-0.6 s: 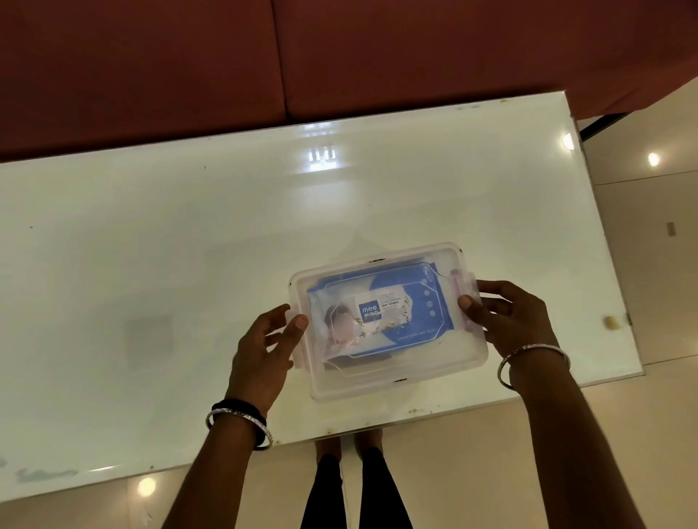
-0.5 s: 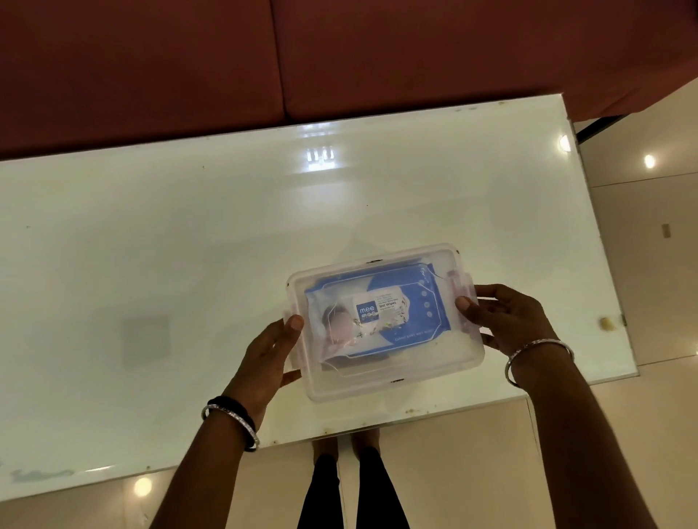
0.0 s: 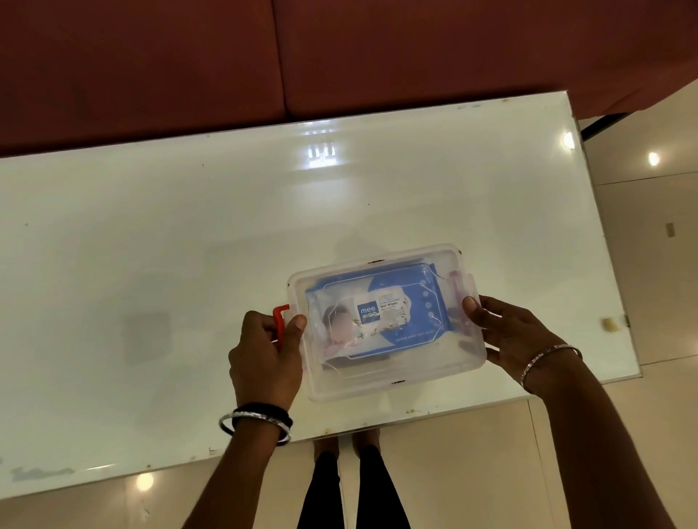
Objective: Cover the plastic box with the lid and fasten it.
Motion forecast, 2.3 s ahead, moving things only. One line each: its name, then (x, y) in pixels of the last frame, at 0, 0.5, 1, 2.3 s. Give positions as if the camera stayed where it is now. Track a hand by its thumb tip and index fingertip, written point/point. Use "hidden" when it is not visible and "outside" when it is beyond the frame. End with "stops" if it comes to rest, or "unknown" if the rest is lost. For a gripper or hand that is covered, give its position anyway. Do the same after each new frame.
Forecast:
clear plastic lid: (386, 322) (385, 320) (380, 318) (334, 257)
clear plastic box with red latches: (386, 326) (385, 325) (380, 322) (335, 262)
left hand: (297, 314)/(278, 325) (303, 316)/(283, 330) (297, 312)/(279, 324) (238, 273)/(229, 246)
right hand: (466, 302)/(453, 300) (457, 303)/(458, 296) (469, 294)/(473, 277) (413, 231)/(420, 233)

